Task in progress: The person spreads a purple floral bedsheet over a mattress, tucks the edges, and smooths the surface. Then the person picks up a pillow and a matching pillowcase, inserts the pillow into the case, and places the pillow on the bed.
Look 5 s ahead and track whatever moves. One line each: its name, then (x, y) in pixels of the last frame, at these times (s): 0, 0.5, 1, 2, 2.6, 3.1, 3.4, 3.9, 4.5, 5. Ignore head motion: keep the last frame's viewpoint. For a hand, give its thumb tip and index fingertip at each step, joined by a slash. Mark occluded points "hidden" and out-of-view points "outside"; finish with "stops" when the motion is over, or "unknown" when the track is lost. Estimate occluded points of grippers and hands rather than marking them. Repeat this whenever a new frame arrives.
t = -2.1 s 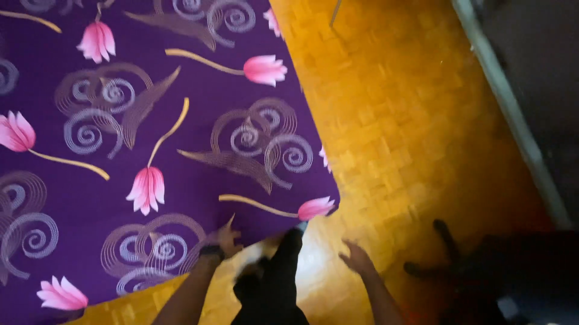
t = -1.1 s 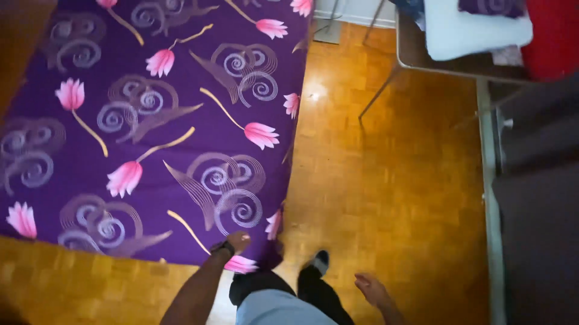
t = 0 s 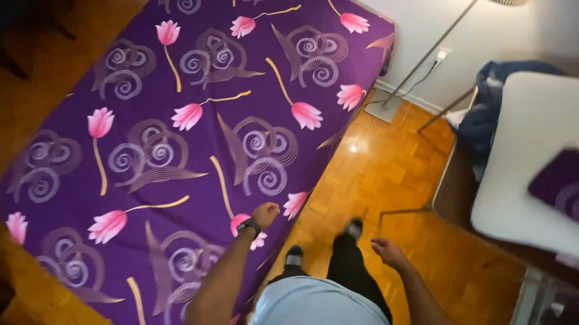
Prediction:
purple floral bedsheet: (181, 140) (181, 140) (181, 140) (249, 83) (233, 86) (227, 112) (221, 126) (208, 131) (203, 131) (200, 125)
left hand: (279, 210)/(279, 207) (310, 213)/(309, 215) (312, 137)/(310, 141) (302, 94)/(302, 98) (317, 92)/(314, 93) (305, 117)/(294, 119) (304, 133)/(299, 133) (295, 146)/(287, 147) (295, 148)/(289, 147) (249, 139)/(236, 145)
right hand: (373, 243)/(371, 240) (407, 134)/(404, 133) (399, 64)/(397, 65) (354, 16)/(358, 12) (335, 23)/(333, 20) (325, 60)/(325, 58) (325, 56)/(325, 55) (321, 59)/(320, 61) (287, 93)/(280, 86) (234, 90)/(227, 81)

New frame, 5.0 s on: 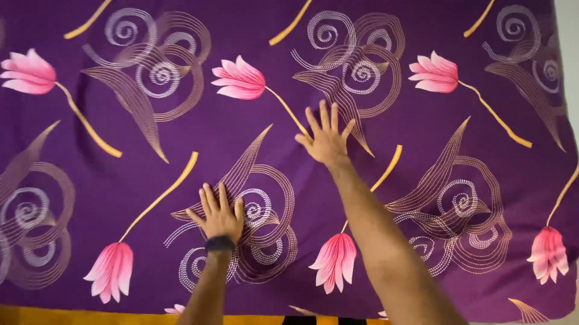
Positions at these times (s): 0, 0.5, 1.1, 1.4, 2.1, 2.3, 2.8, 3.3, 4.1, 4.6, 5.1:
purple floral bedsheet: (208, 117) (218, 103) (363, 116) (470, 144) (500, 194) (500, 201) (498, 196) (568, 194) outside outside outside
left hand: (239, 199)/(220, 184) (269, 248)/(255, 219) (365, 302)/(393, 264) (439, 276)/(443, 252) (397, 257)/(404, 243) (386, 265)/(396, 251) (411, 273)/(422, 261) (466, 270)/(477, 258) (480, 267)/(487, 253) (473, 264)/(479, 252) (458, 268)/(469, 249)
right hand: (300, 134)/(313, 110) (397, 162)/(424, 146) (459, 225)/(477, 213) (452, 235)/(463, 215) (509, 311)/(512, 319) (509, 311)/(514, 319) (530, 318)/(527, 316) (563, 306)/(558, 304) outside (571, 290)/(560, 288) (569, 283)/outside

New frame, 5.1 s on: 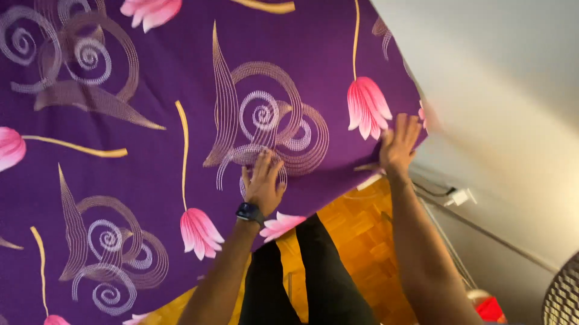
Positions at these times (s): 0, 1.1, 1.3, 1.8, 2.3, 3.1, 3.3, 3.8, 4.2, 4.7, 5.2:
purple floral bedsheet: (145, 140) outside stops
left hand: (282, 185)/(282, 164) (191, 318)/(191, 298) outside/(198, 319) outside outside outside outside outside outside outside outside
right hand: (389, 130)/(402, 115) (287, 272)/(285, 258) (292, 315)/(295, 300) outside outside outside outside outside outside outside outside

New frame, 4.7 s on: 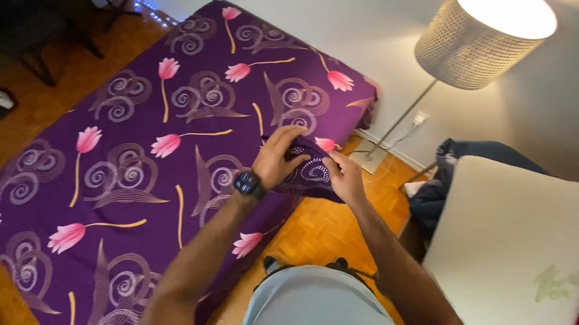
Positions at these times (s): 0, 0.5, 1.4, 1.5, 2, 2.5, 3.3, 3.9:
purple floral pillowcase: (306, 169) (230, 179) (256, 199) (282, 205) (436, 252) (453, 254) (450, 245) (259, 211)
white pillow: (511, 248) (511, 248) (511, 248) (511, 248) (511, 248) (511, 248) (506, 251) (304, 188)
left hand: (311, 155)/(307, 132) (229, 177)/(209, 152) (269, 195)/(267, 188) (290, 198)/(284, 192) (417, 248)/(417, 243) (424, 236)/(420, 241) (436, 226)/(439, 232) (253, 183)/(259, 180)
right hand: (323, 158)/(322, 151) (260, 163)/(258, 158) (262, 238)/(265, 188) (286, 238)/(288, 192) (452, 280)/(467, 254) (549, 298)/outside outside (349, 168)/(355, 176)

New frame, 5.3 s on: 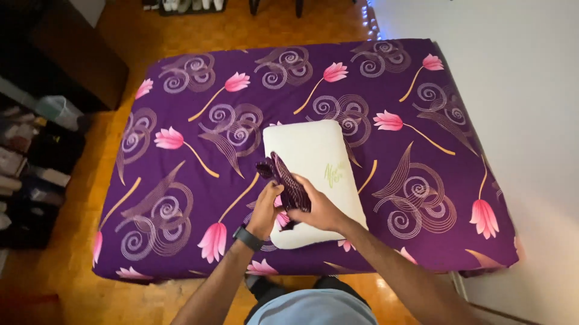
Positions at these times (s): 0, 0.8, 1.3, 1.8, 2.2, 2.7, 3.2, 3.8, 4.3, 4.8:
purple floral pillowcase: (288, 188) (260, 172) (263, 163) (242, 183) (255, 173) (261, 164) (272, 180) (271, 179) (279, 177) (268, 147)
left hand: (286, 188)/(288, 179) (240, 163)/(237, 159) (228, 150)/(229, 147) (225, 156)/(229, 157) (190, 147)/(190, 151) (233, 140)/(230, 135) (256, 167)/(253, 170) (247, 172)/(243, 161) (199, 180)/(197, 173) (188, 119)/(190, 103)
right hand: (284, 220)/(290, 175) (283, 161)/(283, 154) (287, 150)/(291, 132) (283, 158)/(282, 119) (304, 132)/(305, 131) (237, 161)/(245, 130) (257, 150)/(261, 148) (280, 166)/(273, 154) (327, 167)/(320, 154) (314, 102)/(315, 96)

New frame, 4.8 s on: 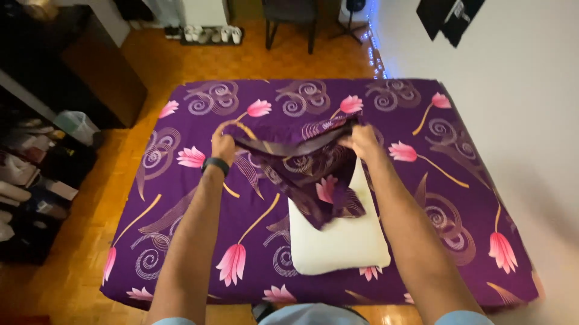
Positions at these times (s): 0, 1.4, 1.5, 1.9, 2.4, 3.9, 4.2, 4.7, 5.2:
purple floral pillowcase: (306, 167) (262, 174) (262, 173) (259, 198) (230, 197) (247, 177) (247, 181) stops
white pillow: (337, 212) (337, 212) (337, 212) (337, 212) (337, 212) (337, 212) (333, 203) stops
left hand: (232, 137)/(236, 122) (218, 218)/(212, 207) (218, 208)/(215, 197) (229, 223)/(238, 206) (182, 203)/(182, 187) (245, 219)/(244, 218) (248, 229)/(243, 228) (289, 228)/(285, 221) (302, 202)/(301, 200)
right hand: (352, 127)/(351, 122) (318, 189)/(311, 177) (307, 182)/(301, 170) (289, 196)/(279, 184) (263, 168)/(249, 157) (343, 226)/(352, 219) (361, 219)/(376, 216) (359, 200)/(374, 199) (356, 178)/(370, 180)

